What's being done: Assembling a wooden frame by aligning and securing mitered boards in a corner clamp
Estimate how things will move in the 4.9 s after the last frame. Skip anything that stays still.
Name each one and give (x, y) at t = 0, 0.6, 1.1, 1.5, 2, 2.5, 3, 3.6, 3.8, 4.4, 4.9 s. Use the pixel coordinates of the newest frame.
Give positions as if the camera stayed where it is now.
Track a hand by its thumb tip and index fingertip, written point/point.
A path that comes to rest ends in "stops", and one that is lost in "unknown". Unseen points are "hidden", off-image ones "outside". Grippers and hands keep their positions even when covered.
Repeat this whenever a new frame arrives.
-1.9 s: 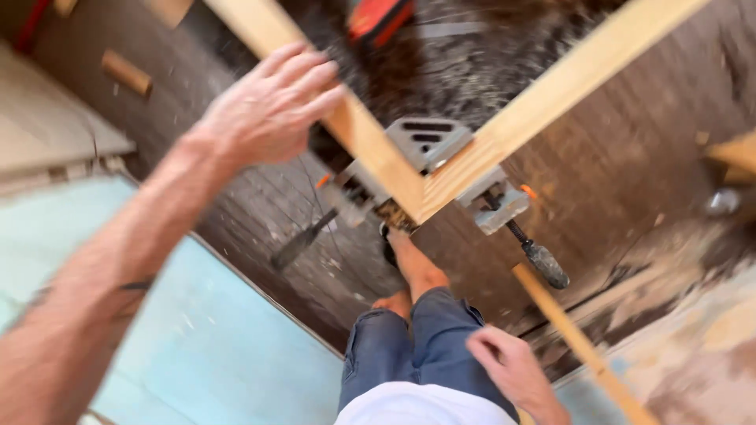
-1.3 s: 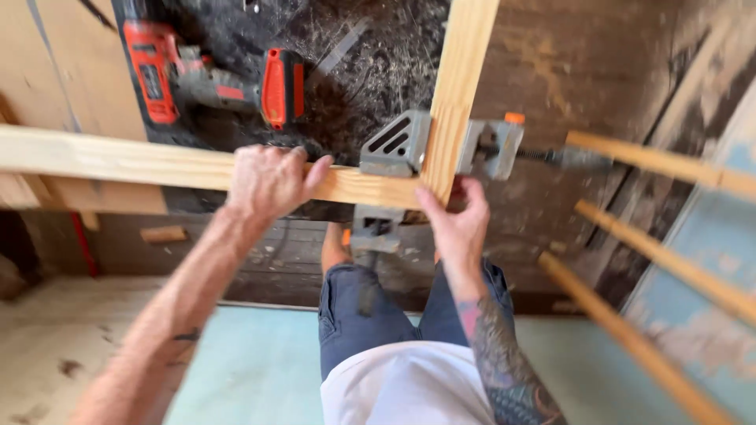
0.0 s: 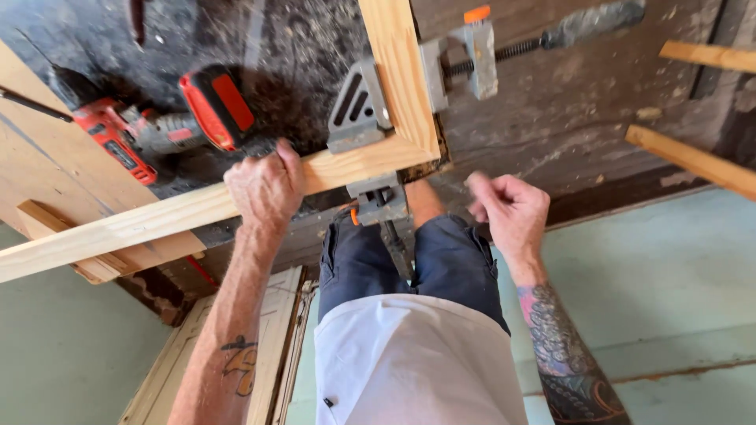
left hand: (283, 143)/(282, 180) (278, 137)/(285, 176) (279, 136)/(280, 176) (282, 138)/(280, 172) (278, 135)/(281, 177) (287, 134)/(290, 171) (366, 266)/(361, 255) (421, 256)/(416, 270) (426, 254)/(411, 270) (322, 248)/(317, 245) (423, 239)/(418, 261)
right hand: (473, 175)/(473, 196) (440, 155)/(428, 144) (446, 152)/(427, 152) (451, 160)/(429, 154) (441, 154)/(422, 146) (444, 151)/(426, 159) (447, 158)/(432, 160) (449, 159)/(434, 165) stops

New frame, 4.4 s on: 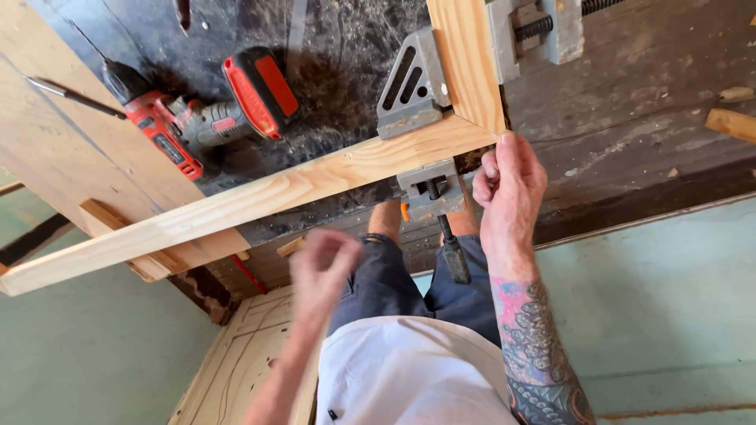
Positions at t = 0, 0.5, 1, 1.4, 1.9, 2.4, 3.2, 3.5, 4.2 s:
left hand: (361, 242)/(356, 239) (473, 234)/(468, 259) (452, 262)/(428, 238) (317, 201)/(291, 163) (329, 200)/(288, 180) stops
right hand: (507, 135)/(491, 147) (508, 136)/(491, 147) (507, 135)/(489, 139) (504, 136)/(487, 136) (505, 137)/(486, 134) (505, 144)/(487, 129) (491, 117)/(495, 106) (495, 111)/(490, 106) (502, 115)/(494, 111)

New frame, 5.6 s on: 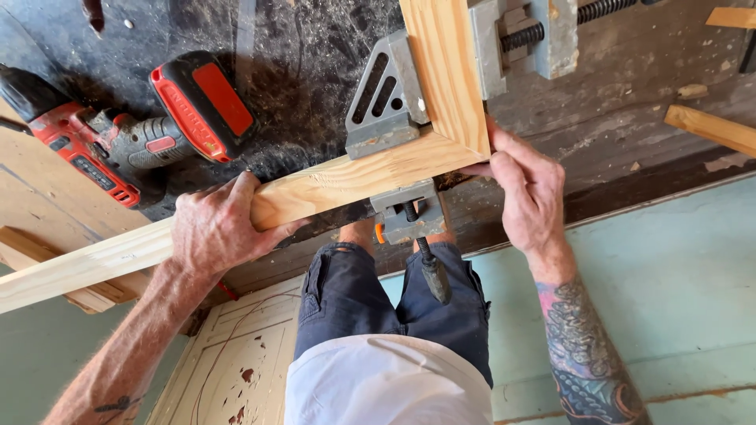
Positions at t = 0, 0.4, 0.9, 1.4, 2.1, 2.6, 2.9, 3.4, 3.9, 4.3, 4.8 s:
long mitered pine board: (213, 223) (214, 222) (213, 222) (194, 230) stops
left hand: (296, 224)/(251, 203) (296, 226)/(250, 203) (296, 225)/(251, 202) (293, 224)/(248, 203) (294, 223)/(248, 204) (292, 223)/(246, 201) (287, 225)/(249, 200) (274, 213)/(251, 198) (279, 218)/(251, 196) (274, 217)/(240, 195) (262, 213)/(241, 195)
right hand: (501, 155)/(482, 122) (499, 156)/(481, 119) (458, 157)/(477, 115) (433, 137)/(466, 128) (430, 138)/(461, 137) (457, 206)/(452, 207) (303, 250)/(260, 214) (290, 185)/(281, 185) (298, 187)/(284, 180) (293, 187)/(281, 177) (301, 181)/(287, 174)

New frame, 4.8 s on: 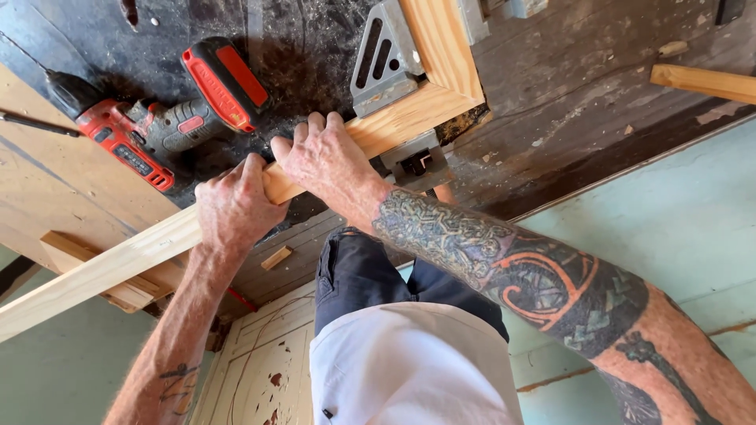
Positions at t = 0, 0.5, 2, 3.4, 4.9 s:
right hand: (312, 158)/(299, 151) (331, 220)/(308, 164) (515, 95)/(494, 86) (489, 140)/(478, 133) (447, 198)/(457, 182)

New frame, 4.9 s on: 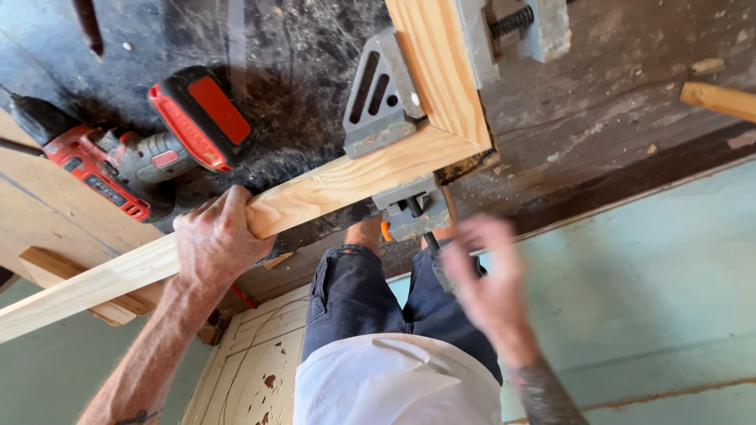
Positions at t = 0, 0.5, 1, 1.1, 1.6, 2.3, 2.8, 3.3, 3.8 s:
long mitered pine board: (213, 235) (211, 235) (211, 233) (211, 235) (209, 232) (208, 237) (207, 230) (222, 222) (222, 222)
left hand: (262, 223)/(245, 212) (269, 224)/(248, 208) (264, 222)/(246, 208) (266, 225)/(245, 209) (268, 228)/(243, 208) (265, 221)/(245, 208) (262, 218)/(241, 204) (388, 205)/(385, 167) (536, 194)/(488, 145)
right hand: (448, 243)/(460, 226) (426, 133)/(464, 112) (444, 129)/(466, 114) (491, 150)/(502, 110) (404, 247)/(427, 263) (413, 260)/(425, 281) (405, 257)/(420, 285) (411, 263)/(419, 262) (557, 247)/(549, 245)

